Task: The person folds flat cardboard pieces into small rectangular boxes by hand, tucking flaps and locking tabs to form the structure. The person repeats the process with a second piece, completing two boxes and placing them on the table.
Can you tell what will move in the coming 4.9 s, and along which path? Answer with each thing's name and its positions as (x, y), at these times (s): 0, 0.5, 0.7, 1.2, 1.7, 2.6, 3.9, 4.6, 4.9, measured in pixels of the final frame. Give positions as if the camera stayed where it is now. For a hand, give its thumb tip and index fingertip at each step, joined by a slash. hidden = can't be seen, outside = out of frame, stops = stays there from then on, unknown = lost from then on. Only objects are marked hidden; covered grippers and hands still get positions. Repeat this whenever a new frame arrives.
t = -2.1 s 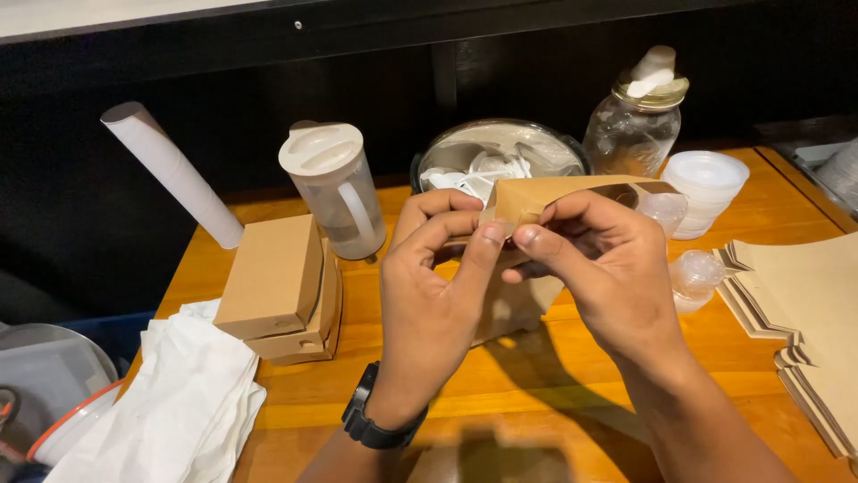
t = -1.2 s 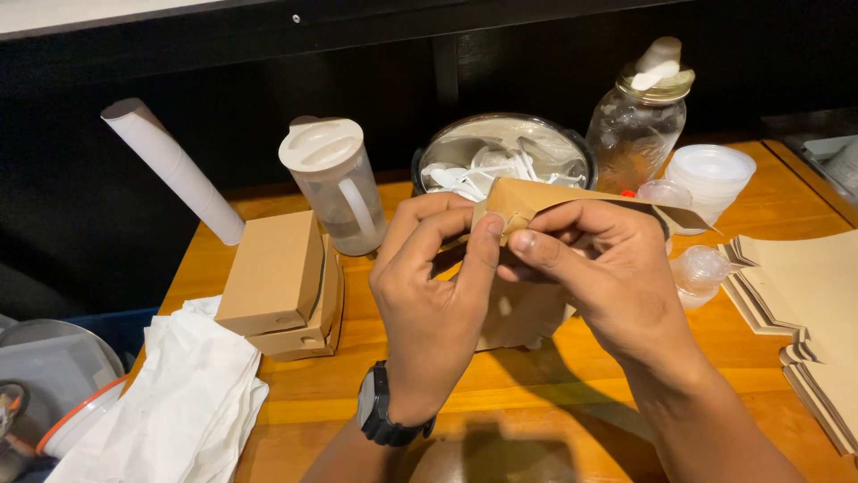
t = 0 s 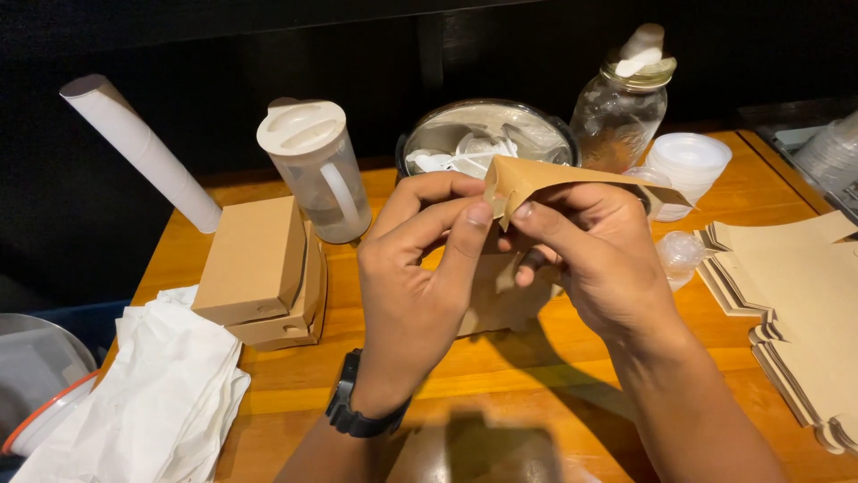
brown cardboard folding box: (509, 248) (518, 270) (522, 277) (515, 279) (508, 269) (510, 236) (490, 246) (494, 230) (491, 231)
left hand: (477, 209)/(501, 207) (496, 257)/(523, 194) (492, 248)/(511, 197) (507, 248)/(503, 169) (494, 229)/(491, 158) (392, 177)/(421, 172) (493, 206)/(487, 218) (500, 210)/(504, 207) (499, 211)/(489, 220)
right hand: (516, 209)/(510, 219) (491, 233)/(499, 259) (487, 227)/(494, 258) (495, 208)/(498, 224) (492, 215)/(484, 215) (623, 138)/(667, 114) (522, 204)/(525, 216) (531, 191)/(536, 203) (525, 198)/(529, 213)

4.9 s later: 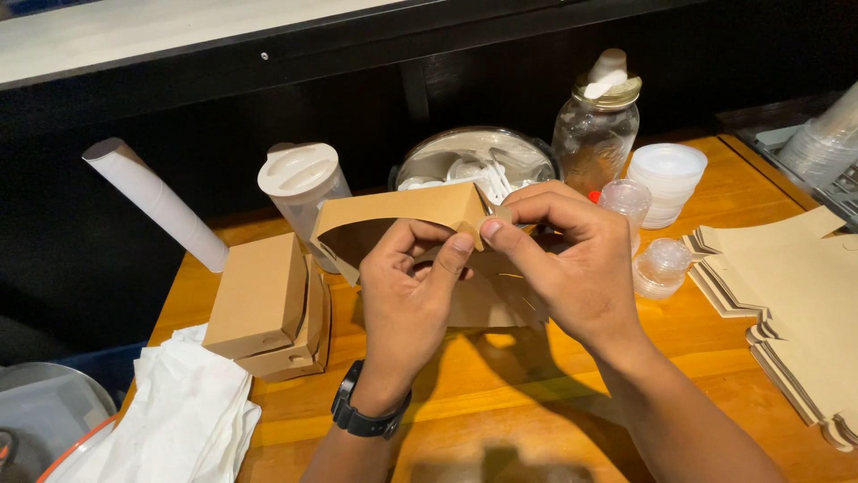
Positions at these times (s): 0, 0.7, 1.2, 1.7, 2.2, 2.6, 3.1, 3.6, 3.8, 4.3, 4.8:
brown cardboard folding box: (463, 255) (452, 256) (442, 284) (434, 248) (419, 247) (386, 271) (388, 270) (393, 258) (399, 250) (412, 232) (425, 257)
left hand: (467, 236)/(461, 244) (451, 235)/(458, 221) (448, 232)/(452, 227) (470, 241)/(455, 216) (449, 234)/(445, 232) (444, 237)/(438, 238) (465, 239)/(461, 239) (457, 235)/(466, 238) (452, 234)/(458, 233) (444, 234)/(443, 232) (399, 218)/(411, 220)
right hand: (489, 223)/(494, 236) (485, 224)/(479, 229) (483, 227)/(487, 235) (482, 225)/(483, 236) (466, 253)/(474, 210) (468, 252)/(476, 240) (478, 237)/(477, 234) (478, 230)/(474, 230) (472, 234)/(464, 231) (462, 247)/(468, 209) (504, 246)/(479, 243)

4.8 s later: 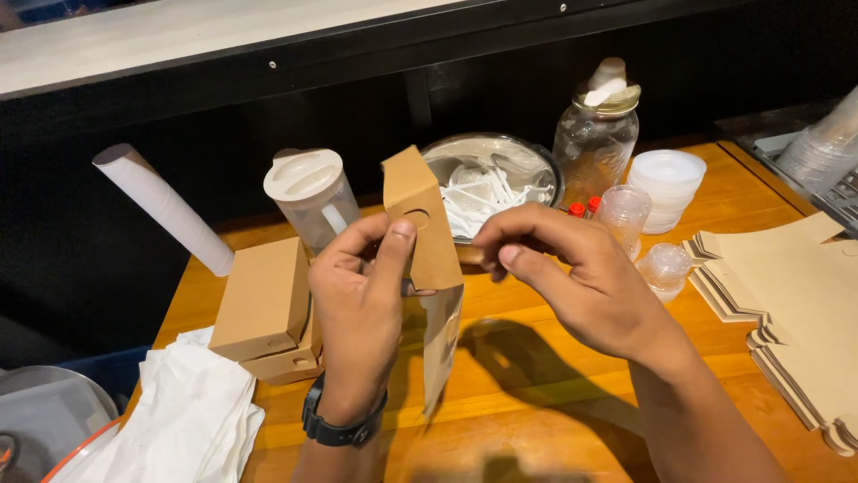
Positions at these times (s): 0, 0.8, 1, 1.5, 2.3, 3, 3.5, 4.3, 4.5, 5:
brown cardboard folding box: (429, 262) (480, 272) (491, 271) (525, 230) (449, 248) (428, 245) (454, 255) (450, 250) (448, 253) (437, 255)
left hand: (404, 223)/(416, 225) (513, 323)/(450, 195) (502, 307)/(451, 186) (523, 290)/(504, 238) (504, 266)/(485, 222) (488, 253)/(469, 225) (482, 251)/(469, 224) (483, 254)/(456, 235) (485, 261)/(452, 233) (481, 255)/(469, 243)
right hand: (507, 251)/(482, 248) (504, 253)/(497, 257) (511, 232)/(509, 236) (548, 255)/(535, 266) (512, 267)/(493, 226) (542, 236)/(507, 224) (511, 225)/(519, 187) (501, 226)/(515, 188) (500, 228)/(517, 187) (503, 223)/(508, 191)

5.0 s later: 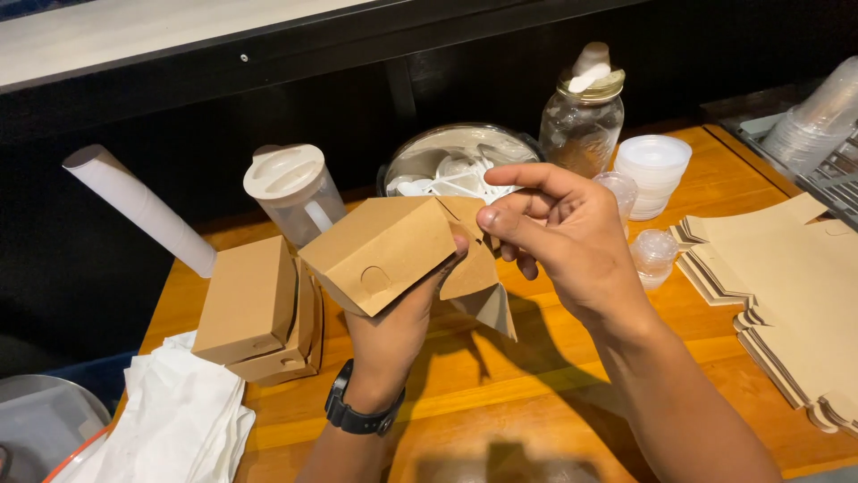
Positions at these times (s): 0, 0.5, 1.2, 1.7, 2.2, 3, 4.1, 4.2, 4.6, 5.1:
brown cardboard folding box: (416, 251) (407, 242) (399, 241) (398, 240) (401, 244) (389, 245) (403, 196) (380, 197) (374, 210) (358, 219)
left hand: (460, 250)/(447, 238) (435, 227)/(425, 229) (431, 226)/(421, 204) (429, 222)/(421, 199) (444, 232)/(443, 204) (431, 230)/(423, 209) (401, 232)/(373, 192) (399, 228)/(368, 190) (404, 225)/(361, 172) (394, 226)/(388, 199)
right hand: (482, 215)/(487, 182) (488, 262)/(471, 251) (469, 214)/(499, 229) (465, 219)/(497, 226) (466, 218)/(498, 226) (467, 221)/(475, 229) (471, 333)/(443, 241) (451, 295)/(438, 250) (469, 250)/(462, 191) (489, 219)/(465, 218)

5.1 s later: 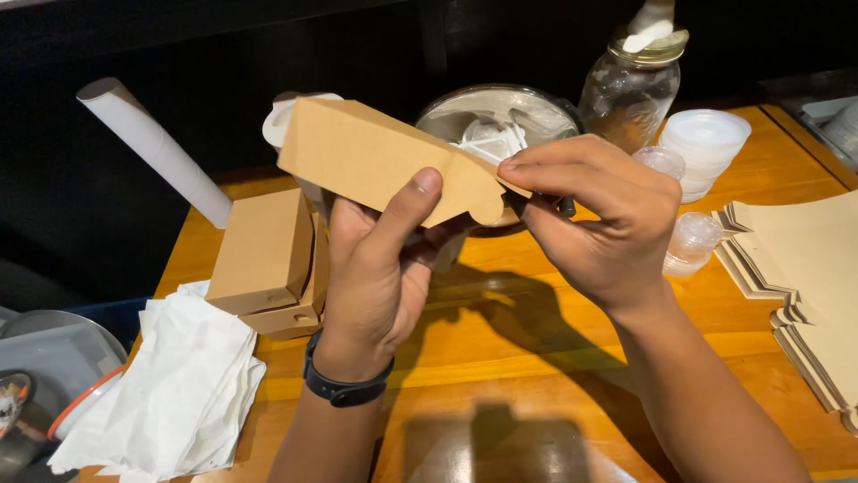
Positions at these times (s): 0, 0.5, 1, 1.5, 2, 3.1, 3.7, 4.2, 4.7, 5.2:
brown cardboard folding box: (389, 168) (420, 161) (444, 192) (474, 224) (517, 197) (499, 213) (513, 219) (512, 242) (503, 228) (502, 228)
left hand: (429, 177)/(423, 148) (403, 166)/(448, 125) (405, 160)/(455, 152) (480, 205)/(461, 168) (512, 200)/(525, 187) (488, 201)/(490, 169) (509, 218)/(482, 152) (500, 214)/(491, 175) (498, 205)/(483, 165) (494, 200)/(480, 172)
right hand: (534, 179)/(508, 175) (507, 186)/(480, 184) (489, 212)/(468, 199) (485, 205)/(475, 194) (572, 140)/(542, 159) (545, 214)/(522, 179) (530, 181)/(539, 156) (527, 175)/(546, 149) (524, 186)/(543, 138) (528, 179)/(591, 128)

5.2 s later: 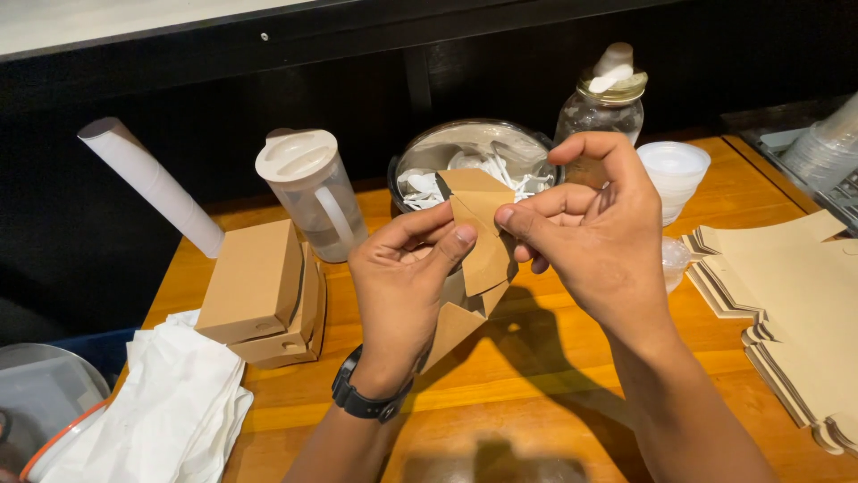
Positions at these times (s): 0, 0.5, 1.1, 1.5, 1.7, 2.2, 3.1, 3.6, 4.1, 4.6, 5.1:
brown cardboard folding box: (479, 255) (453, 258) (445, 262) (439, 254) (444, 254) (442, 230) (450, 238) (460, 220) (474, 191) (492, 193) (493, 195)
left hand: (471, 229)/(459, 204) (413, 203)/(391, 204) (394, 196)/(372, 188) (408, 199)/(411, 193) (420, 203)/(427, 196) (444, 218)/(449, 209) (452, 223)/(454, 217) (492, 285)/(511, 312) (372, 196)/(346, 139) (433, 215)/(426, 166) (456, 223)/(447, 177)
right hand: (500, 210)/(554, 165) (469, 291)/(469, 194) (500, 243)/(462, 212) (477, 259)/(485, 257) (482, 227)/(493, 247) (476, 215)/(493, 219) (493, 218)/(499, 221) (557, 188)/(512, 131) (569, 166)/(538, 121) (524, 178)/(541, 113) (504, 191)/(542, 98)

